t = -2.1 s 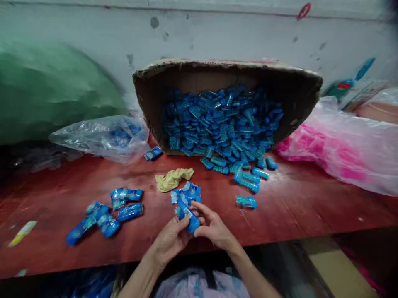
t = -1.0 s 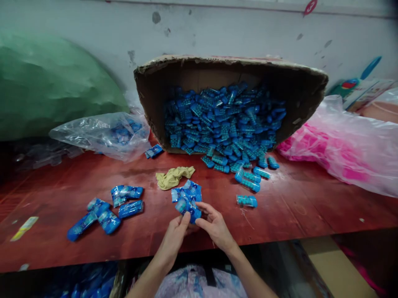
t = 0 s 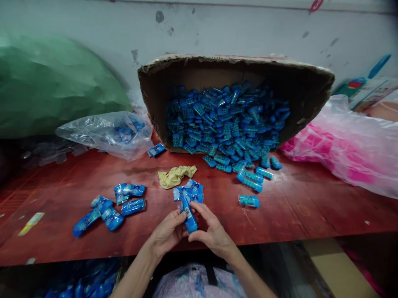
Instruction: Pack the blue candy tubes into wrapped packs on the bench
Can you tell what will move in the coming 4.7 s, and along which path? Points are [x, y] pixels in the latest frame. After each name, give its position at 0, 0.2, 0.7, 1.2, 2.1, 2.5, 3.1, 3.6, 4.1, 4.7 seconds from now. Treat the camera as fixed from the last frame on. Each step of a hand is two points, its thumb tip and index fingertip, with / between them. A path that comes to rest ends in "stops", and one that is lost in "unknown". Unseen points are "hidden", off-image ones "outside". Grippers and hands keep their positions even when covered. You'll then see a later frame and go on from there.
blue candy tube in printed wrapper: [188, 215] [190, 215] [193, 212] [158, 202] [92, 183] stops
blue candy tube: [249, 201] [249, 201] [249, 201] [249, 201] [249, 201] [249, 201] [249, 201] [249, 201] [242, 200] [216, 201]
blue printed wrapper sleeve: hidden hidden hidden [192, 203] [191, 204] [183, 202] [184, 201] [189, 207] stops
right hand: [187, 239]/[190, 203] [190, 237]/[190, 203] [198, 219]/[194, 201] [189, 192]/[189, 182] [198, 201]/[196, 201] [192, 206]/[188, 198] [188, 206]/[189, 198] [192, 200]/[193, 212] [237, 201]/[235, 192] [215, 205]/[212, 194]

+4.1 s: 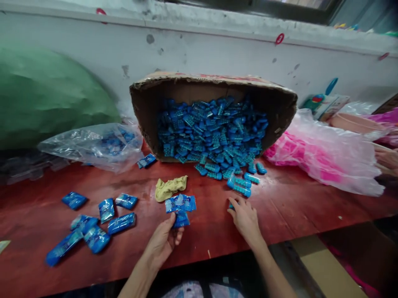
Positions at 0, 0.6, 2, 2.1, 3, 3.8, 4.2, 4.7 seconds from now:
blue candy tube: [234, 206] [209, 209] [198, 222] [199, 222] [191, 225] [185, 220] [188, 220] [174, 211]
left hand: [178, 214]/[180, 222] [177, 215]/[179, 222] [176, 209]/[179, 216] [177, 210]/[179, 217] [186, 215]/[180, 207] [181, 215]/[184, 213] [188, 223]/[192, 219] [171, 213]/[176, 212]
right hand: [229, 208]/[227, 198] [208, 213]/[205, 202] [193, 227]/[190, 213] [193, 227]/[190, 213] [191, 229]/[190, 212] [192, 228]/[188, 206] [193, 230]/[186, 210] [189, 226]/[186, 208]

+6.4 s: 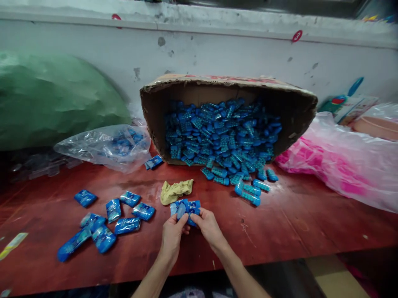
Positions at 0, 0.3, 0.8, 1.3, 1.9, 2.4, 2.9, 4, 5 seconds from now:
blue candy tube: hidden hidden hidden hidden hidden hidden hidden [204, 223] [196, 230]
blue printed wrapper sleeve: [188, 214] [189, 211] [195, 209] [196, 174] [216, 170] [201, 176] hidden [182, 221] [175, 225]
bunch of blue candy tubes: hidden hidden hidden [246, 168] [238, 179] [229, 184] stops
right hand: [189, 215]/[191, 219] [190, 208]/[189, 214] [197, 206]/[196, 214] [256, 165]/[254, 162] [243, 170]/[243, 162] [276, 167]/[270, 162] [268, 162]/[269, 159] [207, 230]/[205, 217] [200, 239]/[196, 225]

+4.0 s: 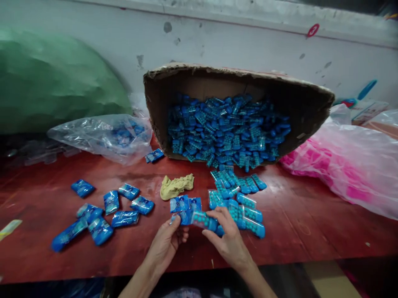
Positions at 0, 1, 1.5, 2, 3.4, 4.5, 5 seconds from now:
blue candy tube: [205, 221] [198, 227] [194, 226] [192, 224] [189, 228] [189, 228] [190, 225]
blue printed wrapper sleeve: [182, 218] [174, 222] [179, 222] hidden hidden hidden hidden
left hand: [183, 217]/[184, 222] [174, 219]/[175, 223] [181, 221]/[180, 220] [186, 217]/[186, 216] [191, 229]/[199, 223] [195, 229]/[201, 228] [189, 223]/[187, 218]
right hand: [208, 229]/[206, 215] [200, 237]/[197, 222] [196, 237]/[193, 225] [201, 235]/[197, 226] [193, 250]/[196, 214] [195, 240]/[197, 216] [198, 231]/[197, 220]

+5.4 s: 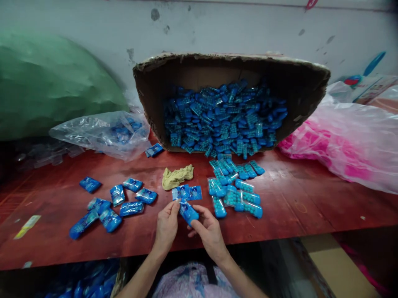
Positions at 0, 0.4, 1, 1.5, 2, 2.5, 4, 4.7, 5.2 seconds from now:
blue candy tube: [189, 214] [189, 214] [190, 214] [191, 215] [144, 193] stops
left hand: [181, 203]/[183, 201] [191, 209]/[193, 210] [193, 210]/[195, 213] [194, 215]/[197, 215] [141, 198]/[154, 195] [174, 178]/[175, 170] [188, 209]/[186, 214] [195, 206]/[192, 210] [190, 207]/[189, 214]
right hand: [191, 219]/[192, 208] [190, 228]/[193, 210] [192, 230]/[195, 204] [194, 227]/[193, 202] [209, 209]/[206, 199] [186, 174]/[185, 174] [197, 195]/[192, 199] [196, 203]/[198, 213] [210, 189]/[210, 186]

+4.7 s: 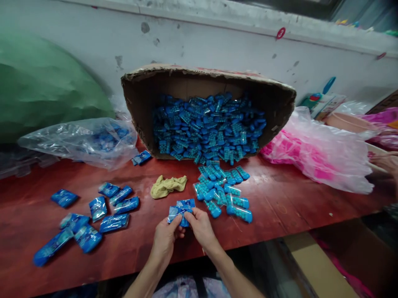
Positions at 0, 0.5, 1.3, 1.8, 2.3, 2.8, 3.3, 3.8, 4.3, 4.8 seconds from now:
blue candy tube: [213, 208] [204, 211] [190, 218] [188, 220] [188, 219] [184, 223] [179, 230] [179, 233] [183, 230] [183, 227]
blue printed wrapper sleeve: [179, 217] [178, 218] [173, 217] [171, 217] [170, 217] [174, 219] hidden hidden hidden hidden
left hand: [183, 215]/[180, 220] [179, 216]/[178, 224] [170, 216]/[173, 223] [169, 215]/[171, 221] [167, 214]/[170, 218] [173, 214]/[174, 216] [173, 220]/[178, 215] [178, 227]/[184, 225] [183, 227]/[186, 228] [184, 226]/[190, 220]
right hand: [185, 212]/[187, 222] [198, 196]/[199, 193] [191, 225]/[186, 216] [189, 228]/[184, 219] [190, 227]/[185, 218] [186, 232]/[178, 224] [183, 236]/[182, 218] [182, 256]/[180, 214] [188, 243]/[184, 210] [191, 236]/[187, 211]

